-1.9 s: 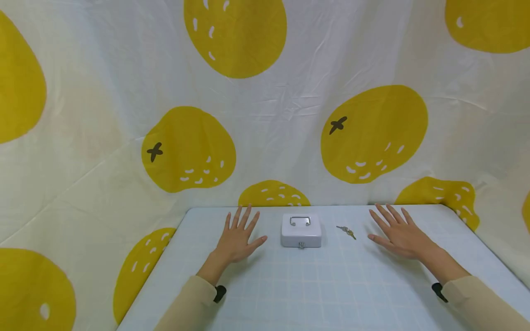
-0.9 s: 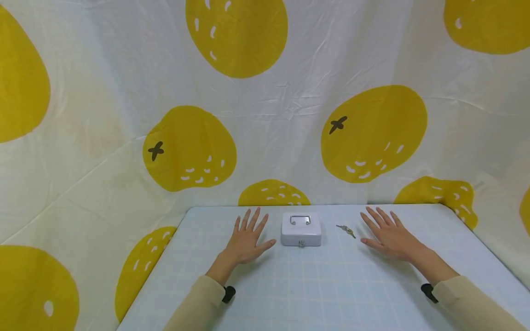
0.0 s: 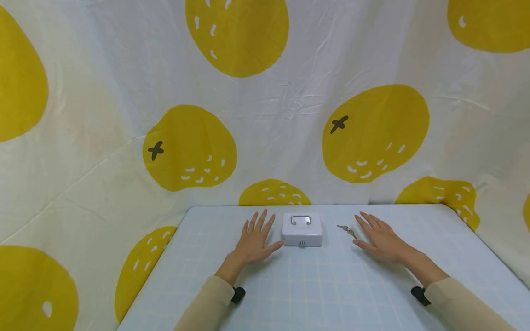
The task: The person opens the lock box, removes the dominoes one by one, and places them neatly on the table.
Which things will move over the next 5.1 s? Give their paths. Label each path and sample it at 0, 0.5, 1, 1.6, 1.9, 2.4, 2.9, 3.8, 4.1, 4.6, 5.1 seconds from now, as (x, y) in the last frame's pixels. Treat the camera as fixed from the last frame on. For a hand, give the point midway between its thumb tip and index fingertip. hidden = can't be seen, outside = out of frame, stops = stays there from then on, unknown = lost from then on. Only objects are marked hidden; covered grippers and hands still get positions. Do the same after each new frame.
small keys on a ring: (348, 230) (348, 230) (348, 230) (348, 230) (348, 230) (344, 228) (344, 228) (344, 230) (345, 229) (344, 232) (338, 236)
right hand: (356, 231) (354, 230) (351, 229) (350, 230) (350, 231) (348, 230) (349, 231) (347, 233) (348, 232) (346, 235) (340, 239)

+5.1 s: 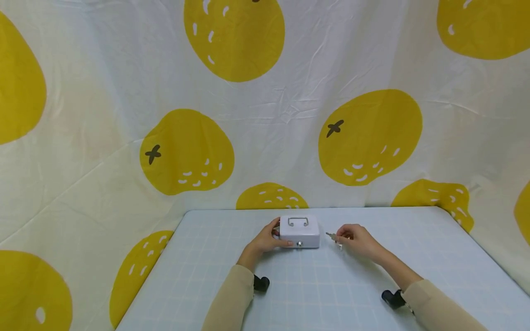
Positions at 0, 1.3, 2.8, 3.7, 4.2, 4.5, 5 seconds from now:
small keys on a ring: (335, 238) (316, 248) (304, 245) stops
right hand: (337, 241) (314, 250) (302, 250) stops

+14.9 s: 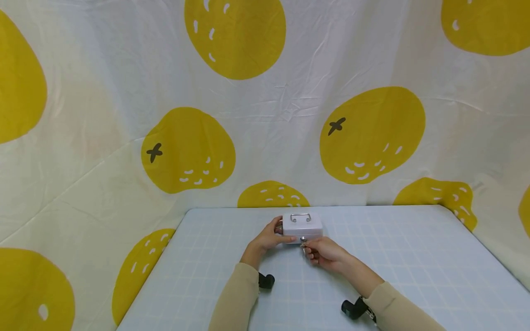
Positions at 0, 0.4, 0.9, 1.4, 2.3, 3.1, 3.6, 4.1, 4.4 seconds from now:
right hand: (303, 249) (305, 251) (309, 252) (312, 250) (321, 240) (318, 228) (314, 227) unknown

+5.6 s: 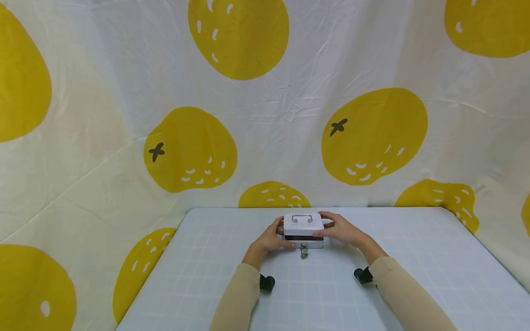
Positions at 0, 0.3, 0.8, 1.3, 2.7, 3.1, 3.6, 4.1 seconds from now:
right hand: (314, 224) (315, 222) (314, 219) (315, 216) (314, 211) (316, 211) (318, 210) (319, 207)

